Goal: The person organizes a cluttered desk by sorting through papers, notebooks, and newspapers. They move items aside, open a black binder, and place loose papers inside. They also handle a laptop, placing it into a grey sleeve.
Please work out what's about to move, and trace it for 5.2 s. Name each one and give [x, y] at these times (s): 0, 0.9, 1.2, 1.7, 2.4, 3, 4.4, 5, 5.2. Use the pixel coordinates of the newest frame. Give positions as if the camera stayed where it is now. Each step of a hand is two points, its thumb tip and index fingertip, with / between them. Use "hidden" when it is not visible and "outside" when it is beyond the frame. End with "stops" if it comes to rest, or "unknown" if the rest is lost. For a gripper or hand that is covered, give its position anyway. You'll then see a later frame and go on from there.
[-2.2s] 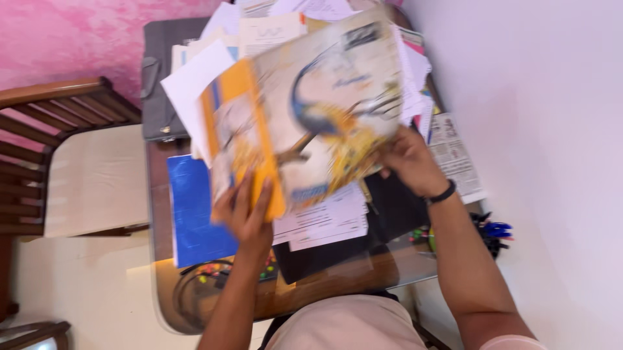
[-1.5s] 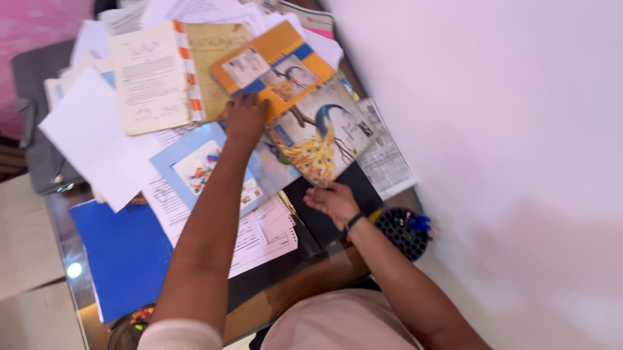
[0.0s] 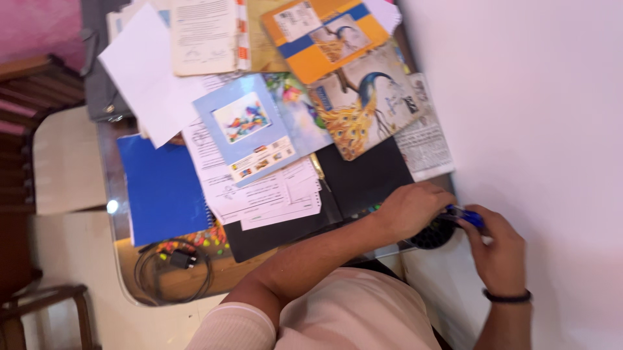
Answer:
bunch of black pens: [452, 214] [242, 108] [244, 75] [241, 19] [256, 97] stops
bunch of blue-capped pens: [469, 218] [307, 99] [295, 92] stops
single blue-capped pen: hidden [226, 102] [223, 72] [296, 196] stops
newspaper sheet with blue and yellow ads: [424, 141] [424, 141] [424, 141] [424, 141] [414, 126] [415, 132] [335, 112] [289, 134] [298, 138]
left hand: [442, 211]/[448, 208] [229, 118]/[208, 109] [226, 84]/[219, 75] [233, 40]/[210, 17] [224, 126]/[223, 123] [388, 160]/[391, 153] [292, 144]/[295, 137] [255, 162]/[229, 143] [260, 167]/[239, 147]
right hand: [461, 220]/[470, 205] [312, 105]/[317, 99] [302, 102]/[311, 102] [335, 117]/[342, 113] [409, 141]/[421, 134] [425, 162]/[433, 163] [334, 190]/[336, 137] [321, 162]/[326, 135] [294, 193]/[281, 165]

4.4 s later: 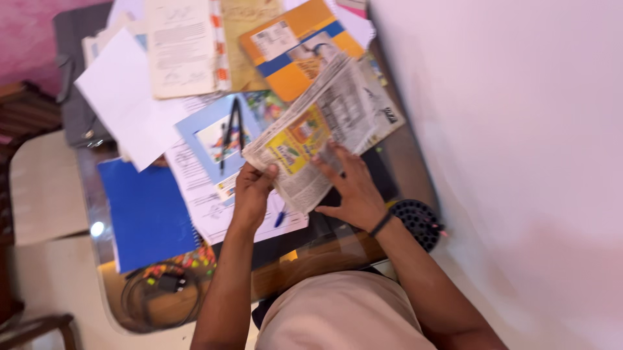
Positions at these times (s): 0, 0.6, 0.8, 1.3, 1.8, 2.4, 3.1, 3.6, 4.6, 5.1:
newspaper sheet with blue and yellow ads: [311, 131] [267, 153] [277, 156] [282, 152] [265, 147] [210, 37] [210, 49] stops
newspaper sheet with orange and green page: hidden hidden hidden [283, 169] [283, 169] [283, 169] [281, 164] [277, 161] [306, 166] [293, 149]
newspaper sheet with brown and yellow ads: hidden hidden hidden hidden hidden hidden hidden hidden [261, 168] [279, 188]
left hand: [273, 165]/[275, 156] [237, 183]/[209, 167] [243, 187]/[220, 168] [239, 184]/[234, 176] [221, 164]/[215, 151] [193, 107]/[188, 83] [238, 186]/[230, 183] [251, 171]/[242, 172] [250, 183]/[235, 174] [261, 161]/[268, 139]
right hand: [318, 208]/[315, 157] [305, 177]/[308, 150] [280, 211]/[264, 184] [286, 190]/[286, 183] [327, 134]/[318, 134] [286, 88]/[276, 69] [272, 206]/[268, 181] [283, 196]/[280, 189] [299, 176]/[294, 173] [344, 182]/[331, 172]

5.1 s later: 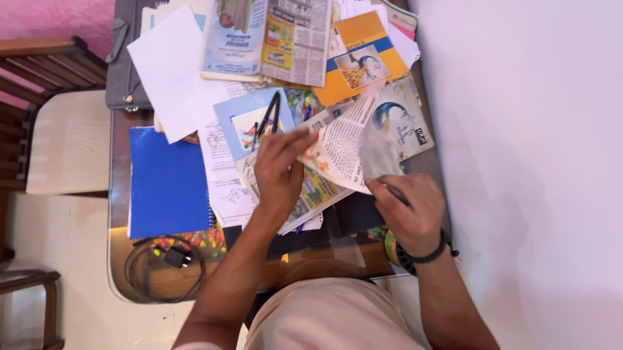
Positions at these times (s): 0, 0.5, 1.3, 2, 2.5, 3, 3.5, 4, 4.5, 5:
newspaper sheet with orange and green page: [352, 148] [375, 89] stops
newspaper sheet with brown and yellow ads: [310, 190] [310, 190] [300, 169] [287, 182] [251, 173] [272, 112] [278, 114] [278, 114] [280, 114] [297, 154]
newspaper sheet with dense text columns: hidden hidden hidden hidden hidden [290, 191] [299, 188] [301, 195] [330, 189] [358, 206]
left hand: [300, 155]/[314, 135] [321, 121]/[334, 99] [266, 193]/[256, 182] [286, 209]/[276, 177] [216, 199]/[226, 195] [251, 175]/[259, 154] [260, 196]/[250, 179] [255, 192]/[246, 179] [281, 180]/[274, 159] [311, 194]/[305, 172]
right hand: [381, 191]/[373, 179] [372, 149]/[362, 140] [297, 212]/[295, 192] [293, 223]/[308, 221] [308, 235]/[304, 239] [323, 165]/[316, 148] [338, 182]/[351, 166] [353, 178]/[361, 162] [379, 197]/[385, 191] [429, 217]/[435, 216]

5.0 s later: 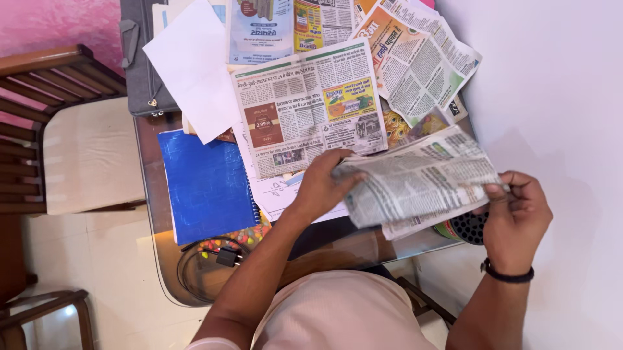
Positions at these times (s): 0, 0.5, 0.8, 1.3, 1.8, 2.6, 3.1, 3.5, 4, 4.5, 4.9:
newspaper sheet with dense text columns: [414, 180] [343, 122] [338, 108] [307, 46] [281, 75] [304, 71] stops
newspaper sheet with sports photos: [428, 216] [403, 175] [412, 165] [446, 64] [400, 38] [401, 67] [404, 79] stops
blue spiral notebook: [207, 186] [207, 186] [207, 186] [207, 186] [207, 186] [200, 174] [210, 169] [216, 173] [149, 168] [69, 183] [211, 136]
left hand: [360, 175]/[350, 154] [311, 142]/[303, 138] [304, 133]/[303, 127] [259, 43]/[255, 44] [273, 140]/[263, 140] [232, 204]/[220, 200] [194, 205]/[181, 198] [191, 194]/[174, 190] [119, 200]/[108, 184] outside [158, 208]/[147, 203]
right hand: [489, 182]/[495, 180] [442, 164]/[448, 147] [454, 138]/[458, 130] [500, 26]/[513, 13] [460, 32]/[456, 31] [405, 140]/[417, 149] [250, 220]/[250, 206] [247, 220]/[251, 206] [237, 209]/[238, 207] [205, 201]/[201, 201] [275, 112]/[274, 97]

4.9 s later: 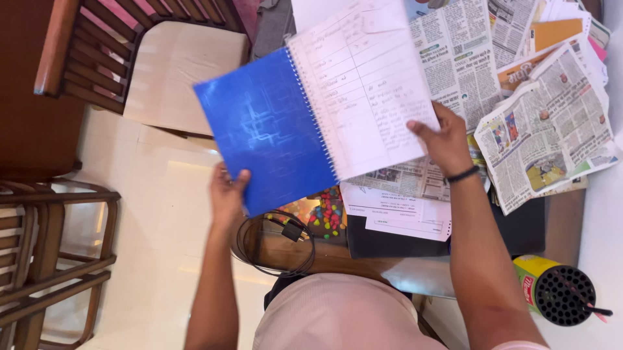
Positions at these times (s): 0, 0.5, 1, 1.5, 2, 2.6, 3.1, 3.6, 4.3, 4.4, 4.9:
blue spiral notebook: [314, 115] [323, 125] [309, 124] stops
black binder: [448, 238] [448, 238] [448, 238] [466, 231] [468, 230] [465, 237] [458, 232] [490, 234] stops
orange folder: hidden hidden hidden [358, 212] [364, 233] [374, 268] [378, 323] outside [369, 219] [376, 219] [376, 213]
pink pen: [596, 313] [596, 313] [596, 313] [596, 313] [596, 313] [596, 313] [596, 313] [596, 313] [596, 313] [596, 313] [580, 316]
slim black pen: [602, 311] [602, 311] [602, 311] [602, 311] [602, 311] [602, 311] [602, 311] [602, 311] [602, 311] [602, 311] [579, 308]
left hand: [247, 170]/[237, 160] [276, 186]/[258, 170] [338, 219]/[337, 202] [337, 214]/[334, 197] [366, 211]/[350, 191] [356, 272]/[350, 265] [355, 339]/[356, 311] outside [366, 279]/[359, 272] [376, 282]/[364, 292] [484, 300]/[472, 290]
right hand: [411, 124]/[414, 107] [430, 148]/[436, 138] [405, 261]/[406, 238] [425, 242]/[428, 239] [412, 256]/[419, 243] [415, 257]/[421, 246] [412, 253]/[419, 238] [411, 262]/[413, 256] [440, 249]/[434, 240] [448, 252]/[441, 244] [619, 342]/outside

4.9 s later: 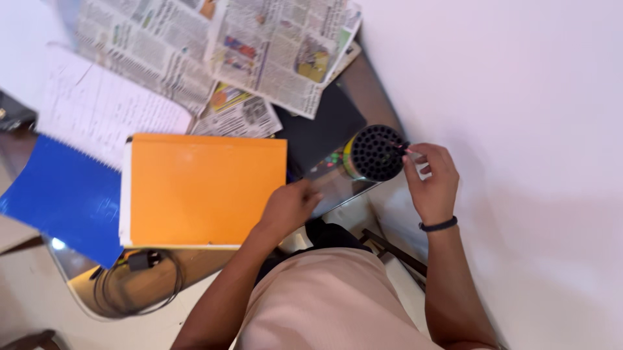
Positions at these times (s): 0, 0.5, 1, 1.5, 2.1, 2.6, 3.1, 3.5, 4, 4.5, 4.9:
orange folder: [206, 192] [206, 192] [206, 192] [206, 192] [213, 194] [206, 201] [228, 155] [215, 148] [224, 137] stops
pink pen: [407, 152] [410, 149] [327, 146] [329, 132] [318, 136] stops
slim black pen: [402, 147] [421, 150] [323, 143] [287, 137] [295, 148] [295, 148] [295, 148] [295, 148] [295, 148] hidden hidden
stack of loose lined sheets: hidden hidden hidden hidden hidden hidden [212, 206] [209, 204] [220, 209] [212, 189] [210, 84]
left hand: [319, 197]/[311, 196] [383, 161]/[382, 145] [312, 159]/[307, 157] [291, 154]/[295, 161] [227, 225]/[223, 219] [175, 248]/[175, 244] [174, 250]/[165, 243] [173, 243]/[147, 234] [185, 232]/[151, 232] [157, 211]/[145, 209] [179, 127]/[146, 113]
right hand: [405, 158]/[411, 148] [427, 149]/[433, 140] [336, 131]/[336, 122] [337, 111]/[338, 92] [287, 223]/[267, 215] [276, 242]/[269, 238] [305, 90]/[310, 86] [261, 155]/[261, 138] [239, 182]/[238, 162] [241, 172]/[234, 158] [242, 88]/[240, 76]

